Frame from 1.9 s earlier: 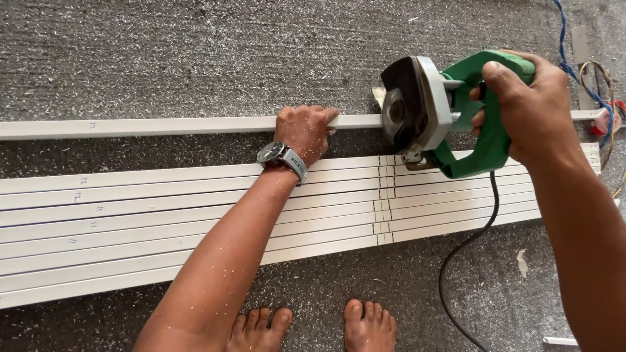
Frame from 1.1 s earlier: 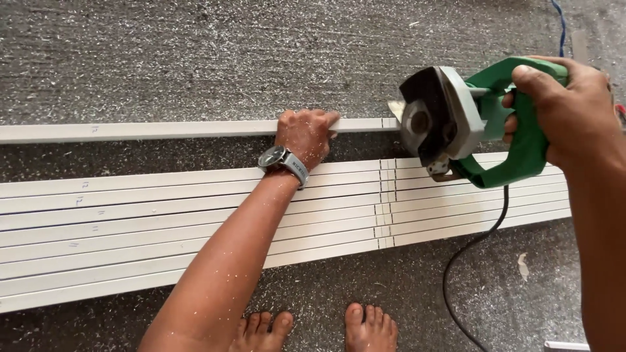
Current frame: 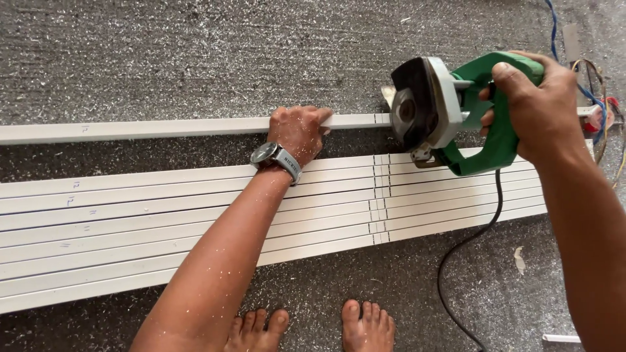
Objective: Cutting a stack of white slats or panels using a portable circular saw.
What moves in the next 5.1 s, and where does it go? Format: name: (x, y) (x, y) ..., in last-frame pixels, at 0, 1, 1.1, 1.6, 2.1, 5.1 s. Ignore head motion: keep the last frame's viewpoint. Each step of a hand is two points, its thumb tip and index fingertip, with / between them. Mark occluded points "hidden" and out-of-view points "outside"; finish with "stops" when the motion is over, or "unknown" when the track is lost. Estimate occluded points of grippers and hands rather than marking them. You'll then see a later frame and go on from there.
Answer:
green portable circular saw: (462, 112) (503, 74) (507, 71) (481, 62) (500, 81) (492, 100)
long white slat: (347, 121) (351, 170) (358, 183) stops
left hand: (326, 126)/(323, 125) (333, 195)/(322, 172) (329, 204)/(323, 175) (283, 216)/(258, 198) (228, 101)/(233, 88) unknown

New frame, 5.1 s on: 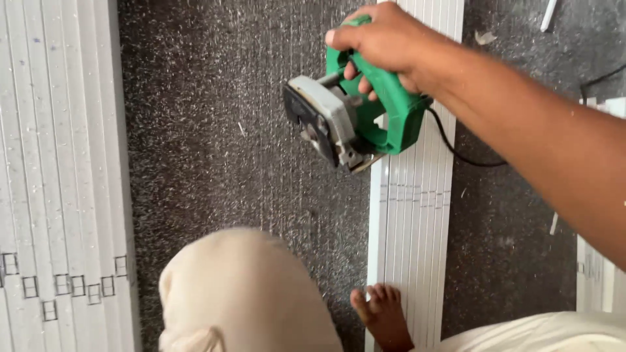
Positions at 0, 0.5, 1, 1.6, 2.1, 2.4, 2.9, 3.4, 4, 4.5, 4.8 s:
green portable circular saw: (354, 108) (341, 102) (372, 50) (464, 52) (450, 71) (455, 43) (471, 46) (443, 42) (447, 46) stops
right hand: (332, 38)/(338, 38) (313, 22)/(313, 21) outside outside (511, 2)/outside outside outside outside outside/(469, 2) outside (481, 7)/outside

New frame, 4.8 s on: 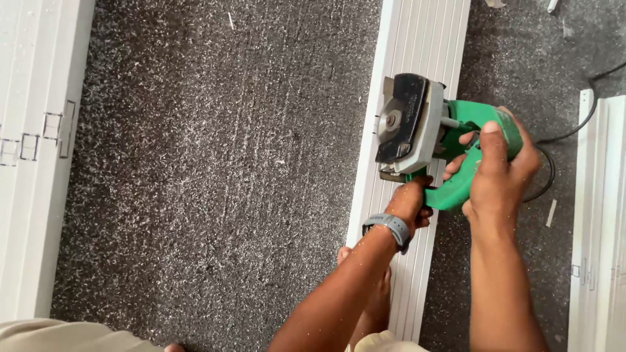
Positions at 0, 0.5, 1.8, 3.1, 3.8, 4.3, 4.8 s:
left hand: (428, 178)/(435, 190) (429, 174)/(438, 188) (437, 184)/(448, 196) (440, 181)/(450, 196) (442, 180)/(451, 196) (441, 178)/(449, 194) (432, 182)/(441, 196)
right hand: (489, 128)/(494, 107) (488, 132)/(499, 107) (490, 130)/(490, 112) (497, 129)/(491, 117) (496, 135)/(493, 121) (496, 138)/(506, 116) (482, 130)/(481, 116)

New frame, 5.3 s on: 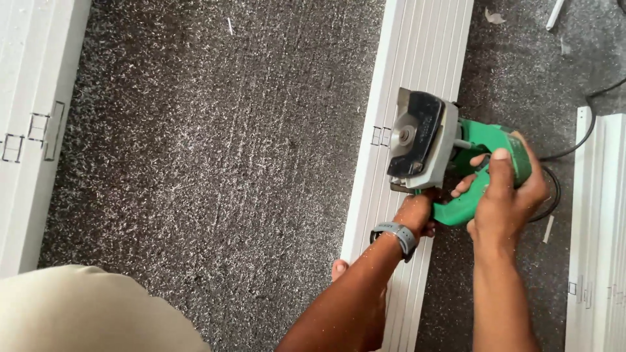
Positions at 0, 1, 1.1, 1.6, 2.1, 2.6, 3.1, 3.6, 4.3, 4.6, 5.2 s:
right hand: (499, 150)/(502, 130) (497, 146)/(506, 124) (497, 147)/(507, 125) (498, 151)/(505, 129) (507, 149)/(516, 128) (502, 150)/(514, 130) (500, 151)/(512, 130) (502, 154)/(510, 134) (504, 156)/(513, 136) stops

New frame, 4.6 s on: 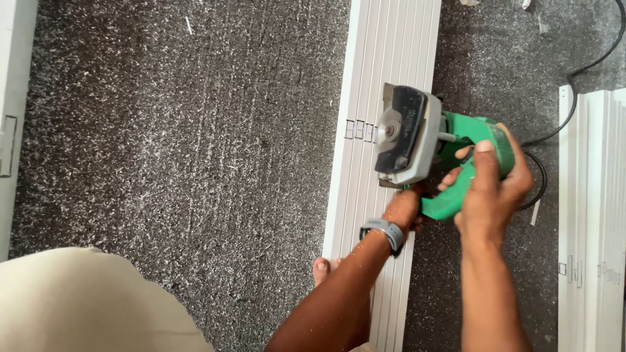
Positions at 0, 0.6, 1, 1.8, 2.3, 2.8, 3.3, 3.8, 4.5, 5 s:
green portable circular saw: (438, 146) (441, 146) (443, 144) (442, 147) (443, 147) (443, 147) (443, 140) (443, 142) (430, 122) (430, 132)
left hand: (423, 184)/(434, 199) (429, 181)/(438, 197) (428, 181)/(438, 195) (429, 182)/(437, 198) (429, 182)/(436, 197) (427, 185)/(435, 197) (428, 176)/(436, 192) (428, 177)/(435, 193) (441, 280)/(420, 297) unknown
right hand: (486, 143)/(495, 121) (485, 141)/(495, 117) (484, 141)/(497, 118) (484, 141)/(494, 119) (485, 144)/(497, 122) (487, 136)/(490, 119) (487, 136)/(499, 115) (486, 139)/(497, 118) (483, 62)/(486, 51) (495, 42)/(500, 29)

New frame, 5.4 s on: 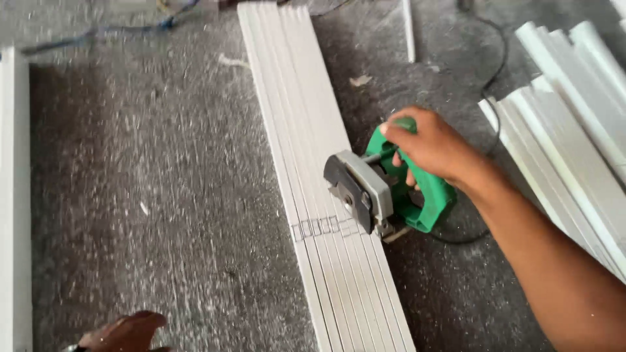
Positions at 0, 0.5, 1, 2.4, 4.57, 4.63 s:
green portable circular saw: (386, 184) (388, 183) (378, 182) (369, 167) (377, 171) (378, 174)
right hand: (387, 132)/(390, 129) (385, 133)/(387, 127) (374, 134)/(377, 127) (363, 115)/(370, 115) (373, 118)/(377, 116) (374, 121)/(378, 118)

